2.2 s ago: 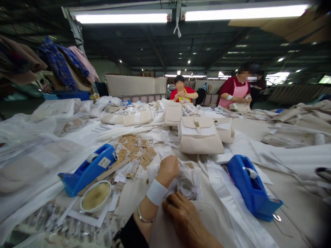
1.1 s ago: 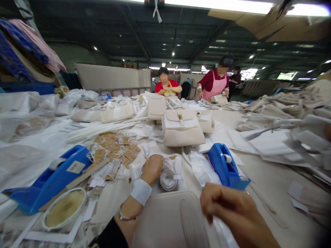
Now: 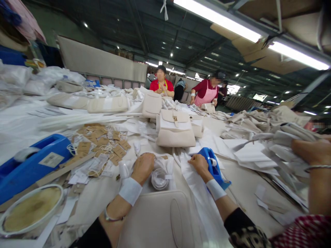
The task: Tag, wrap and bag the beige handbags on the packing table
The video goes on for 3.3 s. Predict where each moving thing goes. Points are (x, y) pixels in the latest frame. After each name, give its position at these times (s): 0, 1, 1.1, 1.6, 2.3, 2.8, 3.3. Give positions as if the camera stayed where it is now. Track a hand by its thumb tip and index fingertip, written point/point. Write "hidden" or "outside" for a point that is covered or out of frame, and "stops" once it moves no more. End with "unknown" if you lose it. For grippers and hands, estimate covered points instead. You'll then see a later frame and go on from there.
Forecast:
long translucent plastic strip: (197, 189) (202, 201) (203, 201) (200, 199) (217, 219) (180, 201) (178, 199)
left hand: (151, 159)/(152, 161) (152, 158)/(152, 161) (152, 158)/(153, 161) (168, 162)/(167, 143) (171, 173)/(167, 172) (163, 165)/(159, 164) (145, 158)/(141, 160)
right hand: (190, 162)/(193, 161) (188, 155)/(190, 156) (188, 156)/(190, 156) (182, 154)/(178, 151) (251, 232)/(240, 220) (169, 176)/(170, 176) (161, 177)/(164, 172)

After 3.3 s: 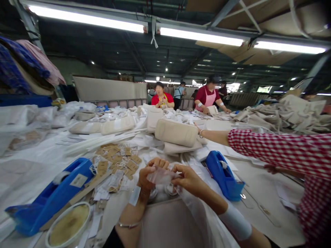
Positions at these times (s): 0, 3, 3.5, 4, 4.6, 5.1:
long translucent plastic strip: (190, 201) (164, 213) outside (165, 223) (159, 165) (162, 206)
left hand: (156, 167)/(153, 170) (153, 164)/(154, 163) (156, 158)/(152, 157) (152, 159)/(149, 156) (150, 158)/(151, 159) (155, 178)/(164, 173)

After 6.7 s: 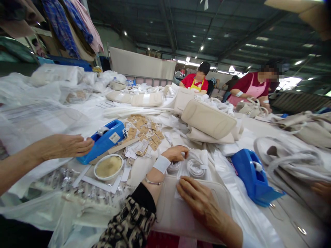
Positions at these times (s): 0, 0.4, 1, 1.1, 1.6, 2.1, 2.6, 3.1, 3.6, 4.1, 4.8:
long translucent plastic strip: (182, 203) (183, 212) outside outside outside outside (190, 215) (193, 210) (192, 207) (188, 201) (188, 198)
left hand: (182, 160)/(186, 159) (185, 163)/(186, 160) (182, 192)/(194, 192) (179, 204)/(194, 198) (185, 222)/(193, 205) (186, 229)/(192, 205) (179, 220)/(182, 208) (188, 228)/(188, 192) (189, 227)/(191, 194) (184, 214)/(195, 193) (182, 214)/(193, 193)
right hand: (187, 197)/(176, 189) (190, 204)/(178, 194) (190, 217)/(176, 204) (191, 221)/(178, 206) outside outside (187, 187)/(187, 194) (186, 173)/(186, 181) (186, 165)/(187, 166) unknown

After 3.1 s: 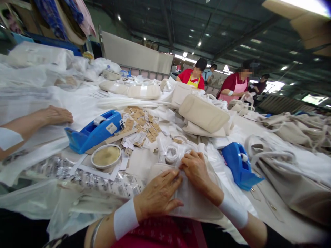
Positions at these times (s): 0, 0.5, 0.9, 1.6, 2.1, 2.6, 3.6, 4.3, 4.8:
long translucent plastic strip: (189, 193) (188, 191) (184, 186) (184, 184) (182, 190) (184, 191) (182, 189) (182, 189) (175, 191)
left hand: (184, 208)/(185, 178) (185, 207)/(187, 180) (180, 197)/(190, 179) (179, 198)/(189, 179) (180, 199)/(190, 180) (181, 206)/(188, 180) (179, 205)/(188, 179) (172, 187)/(184, 173) (165, 185)/(175, 175)
right hand: (183, 162)/(183, 169) (183, 155)/(183, 156) unknown

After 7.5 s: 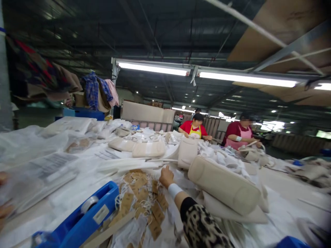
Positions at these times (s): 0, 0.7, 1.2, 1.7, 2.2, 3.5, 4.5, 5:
white foam strip: (140, 164) outside outside outside outside outside hidden hidden
right hand: (159, 175)/(161, 170) outside outside outside outside unknown

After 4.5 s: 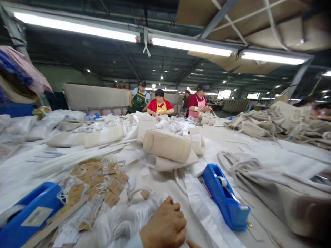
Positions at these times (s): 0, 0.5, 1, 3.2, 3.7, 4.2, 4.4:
beige handbag with wrapped straps: (155, 244) outside hidden (150, 231) (145, 229) outside outside
white foam strip: hidden hidden hidden (89, 160) (97, 156) outside outside
left hand: (186, 233)/(179, 233) (209, 243)/(200, 244) unknown

